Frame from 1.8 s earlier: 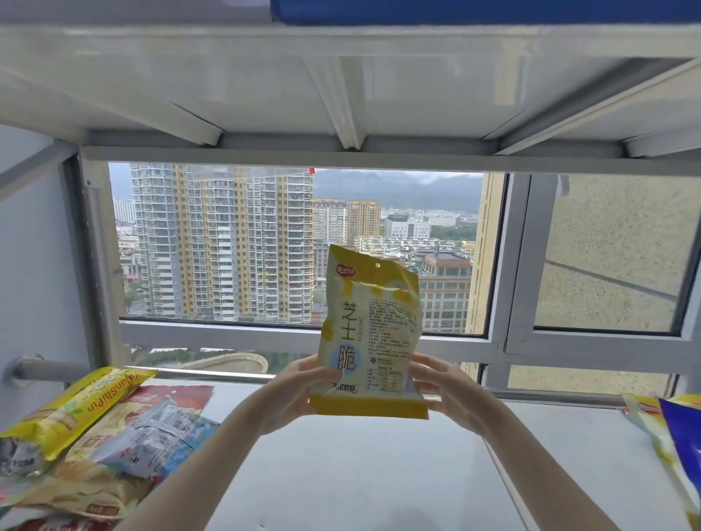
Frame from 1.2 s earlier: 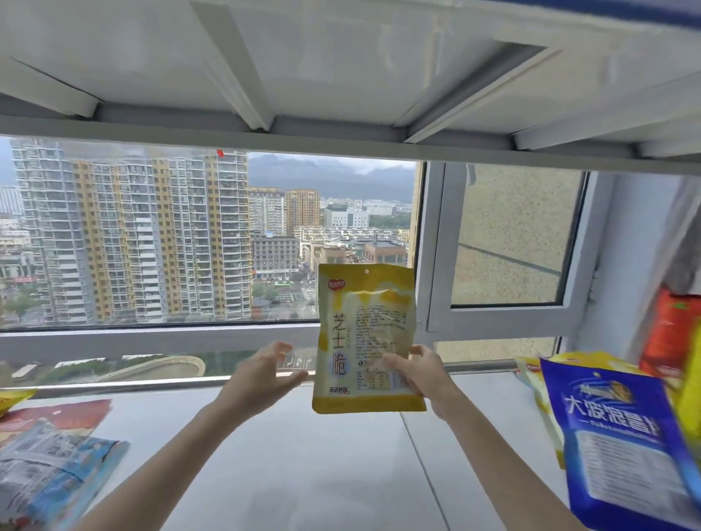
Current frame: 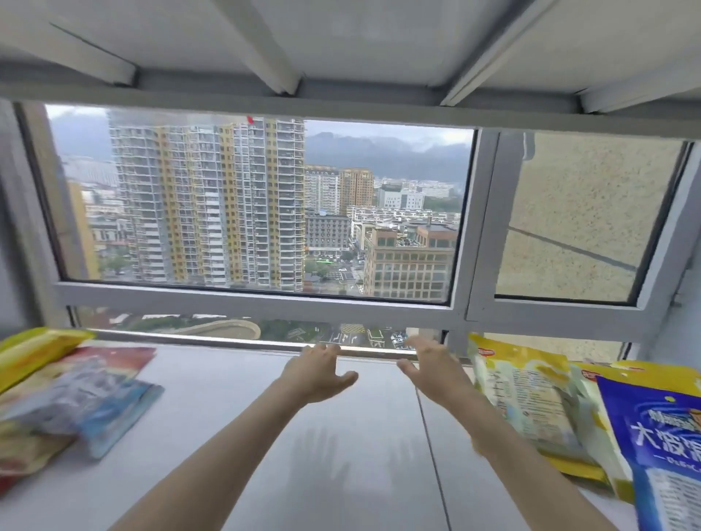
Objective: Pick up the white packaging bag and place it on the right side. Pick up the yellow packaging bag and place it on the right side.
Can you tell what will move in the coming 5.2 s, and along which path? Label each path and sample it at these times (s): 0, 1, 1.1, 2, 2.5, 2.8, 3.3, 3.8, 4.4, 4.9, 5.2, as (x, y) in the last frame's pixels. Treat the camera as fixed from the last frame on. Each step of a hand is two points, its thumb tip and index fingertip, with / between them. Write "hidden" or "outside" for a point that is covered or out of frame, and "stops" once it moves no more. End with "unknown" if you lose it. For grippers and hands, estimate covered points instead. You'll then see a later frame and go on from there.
white and blue snack bag with red oval logo: (88, 403) (52, 406) (54, 402) (137, 318) (78, 292) (36, 300) (277, 328) (542, 447) (352, 437) stops
left hand: (357, 369)/(338, 341) (57, 393)/(21, 412) (65, 396)/(22, 406) (155, 328)/(140, 313) (182, 324)/(186, 317) (176, 333)/(188, 328) (298, 349)/(297, 322) (460, 415)/(453, 384) (301, 362)/(297, 343) outside outside
right hand: (398, 356)/(403, 334) (130, 381)/(156, 364) (130, 385)/(157, 367) (215, 327)/(229, 323) (215, 302)/(232, 298) (192, 315)/(227, 314) (362, 344)/(385, 336) (583, 458)/(640, 430) (357, 340)/(363, 326) (69, 369)/(86, 369) (18, 369)/(14, 388)

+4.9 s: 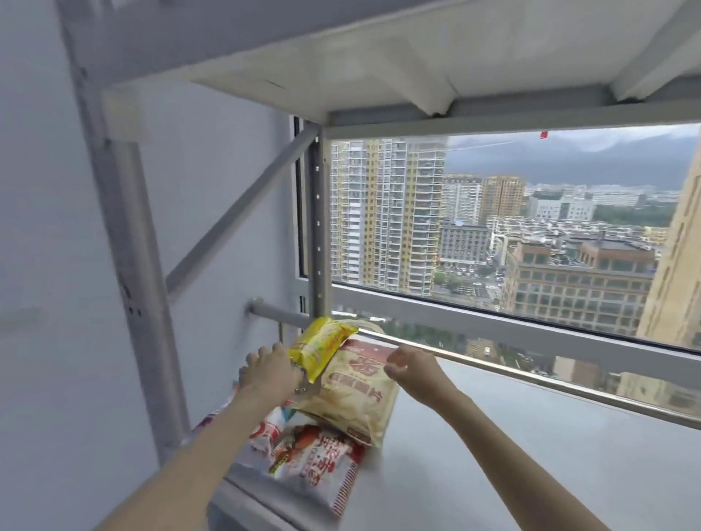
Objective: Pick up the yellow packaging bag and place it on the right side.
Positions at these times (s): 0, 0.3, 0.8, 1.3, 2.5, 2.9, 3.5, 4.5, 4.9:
tall yellow yam chip bag: (320, 346) (320, 346) (321, 342) (407, 286) (573, 295) (583, 296) (566, 304) outside outside
left hand: (291, 365)/(276, 353) (278, 350)/(259, 347) (302, 339)/(296, 354) (377, 316)/(376, 308) (532, 347)/(550, 353) (524, 345)/(536, 356) (563, 350)/(540, 320) outside outside
right hand: (387, 364)/(390, 366) (343, 354)/(344, 370) (309, 339)/(322, 364) (388, 317)/(402, 308) (596, 328)/(536, 315) (588, 323)/(532, 309) (594, 335)/(563, 314) outside outside

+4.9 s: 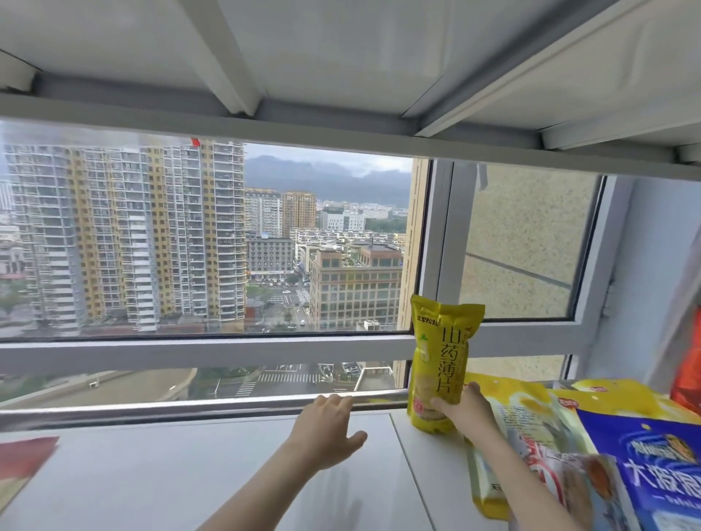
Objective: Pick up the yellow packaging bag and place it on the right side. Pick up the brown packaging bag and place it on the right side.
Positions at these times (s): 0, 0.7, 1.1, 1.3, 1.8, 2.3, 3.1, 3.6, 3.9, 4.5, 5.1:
tan chip bag with brown-red top: (20, 465) (20, 465) (20, 465) (8, 522) (108, 393) (131, 328) (127, 356) (61, 339) (97, 358) (218, 372) (638, 386)
left hand: (364, 427)/(349, 398) (25, 489)/(23, 443) outside outside outside (6, 457)/outside outside outside outside (116, 458)/(121, 408) (545, 458)/(518, 414)
right hand: (430, 398)/(458, 387) (125, 448)/(148, 425) outside outside outside outside/(1, 416) outside/(15, 462) outside (68, 421)/(150, 374) (190, 442)/(203, 418) (659, 425)/(688, 418)

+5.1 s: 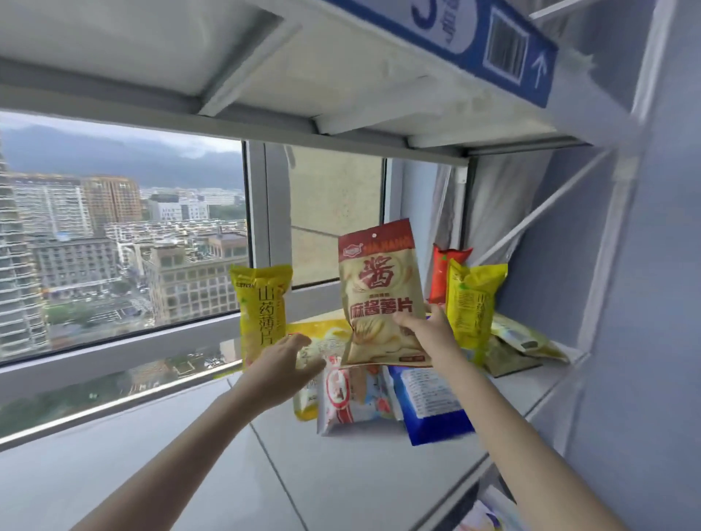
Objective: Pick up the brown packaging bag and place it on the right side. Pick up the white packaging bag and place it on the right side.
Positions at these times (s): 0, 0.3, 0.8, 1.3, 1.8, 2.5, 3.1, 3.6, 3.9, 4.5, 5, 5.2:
tan chip bag with brown-red top: (382, 296) (407, 326) (414, 326) stops
white and blue snack bag with red oval logo: hidden hidden hidden hidden hidden hidden hidden outside outside outside (323, 328) (371, 324)
left hand: (325, 356)/(313, 335) (375, 327)/(360, 315) (373, 323)/(359, 316) (162, 403)/(144, 392) unknown
right hand: (390, 315)/(408, 308) (421, 322)/(428, 293) (386, 314)/(379, 308) (178, 384)/(168, 375) outside unknown

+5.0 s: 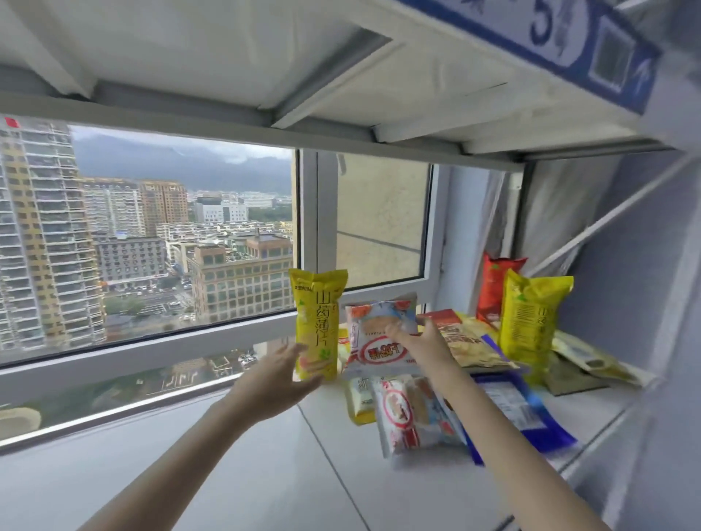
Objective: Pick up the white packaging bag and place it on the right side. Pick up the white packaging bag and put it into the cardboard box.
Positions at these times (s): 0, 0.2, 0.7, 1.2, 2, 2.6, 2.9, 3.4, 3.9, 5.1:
white and blue snack bag with red oval logo: (381, 334) (425, 333) (425, 342) (425, 342) (425, 342) (425, 342) (425, 342) (425, 342) (425, 342) hidden
small white crab snack bag with red lettering: outside outside outside outside outside outside outside outside (237, 407) outside
left hand: (325, 372)/(311, 341) (384, 358)/(366, 331) (379, 356)/(360, 332) outside unknown
right hand: (385, 325)/(406, 317) (429, 317)/(450, 313) (389, 319)/(388, 300) (29, 514)/(38, 466) outside outside outside (46, 443)/(47, 443) (264, 399)/(270, 394) outside

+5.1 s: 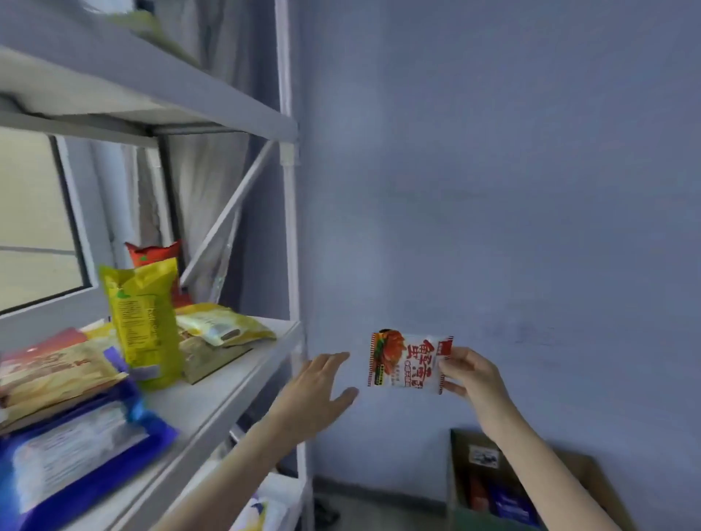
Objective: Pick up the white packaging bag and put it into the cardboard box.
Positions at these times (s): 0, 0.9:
small white crab snack bag with red lettering: (410, 361) (566, 370)
left hand: (359, 381)/(351, 342) (533, 359)/(528, 349)
right hand: (437, 359)/(437, 359) (580, 370)/(582, 366)

